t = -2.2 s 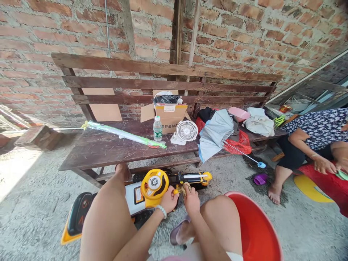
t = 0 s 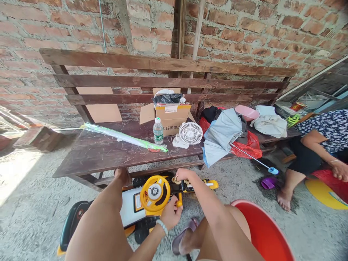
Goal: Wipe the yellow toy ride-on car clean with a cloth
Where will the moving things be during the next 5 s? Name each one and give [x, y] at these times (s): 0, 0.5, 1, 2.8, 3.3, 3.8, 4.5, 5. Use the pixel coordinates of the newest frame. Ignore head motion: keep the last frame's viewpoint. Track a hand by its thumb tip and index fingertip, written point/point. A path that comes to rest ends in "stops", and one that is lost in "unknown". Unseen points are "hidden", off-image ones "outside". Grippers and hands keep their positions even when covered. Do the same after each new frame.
yellowish patterned cloth: [177, 181] [185, 184] [194, 187] [177, 182] [177, 185] [170, 223] [175, 190] [174, 191]
left hand: [184, 206]/[178, 206] [185, 207]/[178, 206] [185, 206]/[179, 205] [182, 231]/[185, 214] [153, 198]/[152, 184] stops

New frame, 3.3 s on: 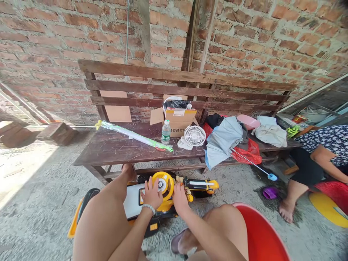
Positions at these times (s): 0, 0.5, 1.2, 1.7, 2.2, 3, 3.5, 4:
yellowish patterned cloth: [180, 183] [172, 216] [178, 186] [178, 188] [176, 195] [172, 207] [175, 198] [172, 206]
right hand: [175, 193]/[172, 186] [176, 197]/[176, 186] [178, 182]/[180, 178] [178, 193]/[178, 180] [169, 197]/[168, 193] [167, 197]/[167, 195] [174, 195]/[178, 182] [164, 214]/[164, 205]

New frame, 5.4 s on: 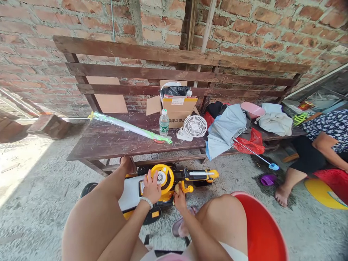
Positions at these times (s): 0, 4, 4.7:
yellowish patterned cloth: [178, 190] [175, 196] [164, 166]
left hand: [158, 185]/[156, 173] [169, 185]/[170, 183] [143, 176]/[145, 175]
right hand: [172, 192]/[173, 183] [185, 178]/[180, 178] [163, 165]/[165, 154]

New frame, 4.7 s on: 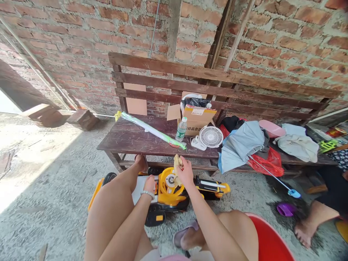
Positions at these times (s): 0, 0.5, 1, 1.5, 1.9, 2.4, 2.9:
yellowish patterned cloth: [177, 169] [181, 193] [177, 175] [180, 176] [184, 178] [180, 189] [164, 172]
left hand: [157, 175]/[159, 175] [164, 178]/[166, 178] [167, 183]/[164, 182] stops
right hand: [177, 168]/[179, 158] [177, 201]/[171, 198] [172, 179]/[167, 178] [172, 180]/[170, 181] [178, 181]/[176, 181] [183, 177]/[181, 170] [160, 181]/[155, 181]

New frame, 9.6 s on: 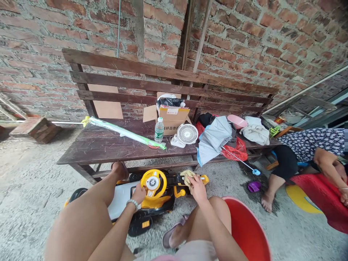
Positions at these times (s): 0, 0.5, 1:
yellowish patterned cloth: [189, 178] [184, 179] [197, 184]
right hand: [194, 186]/[188, 177] [185, 187]/[180, 179] [196, 189]/[197, 180]

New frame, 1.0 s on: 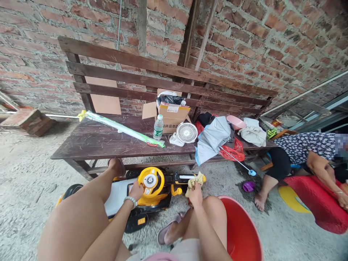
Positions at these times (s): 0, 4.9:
yellowish patterned cloth: [195, 183] [184, 177]
right hand: [193, 188]/[194, 179] [183, 173]/[184, 174]

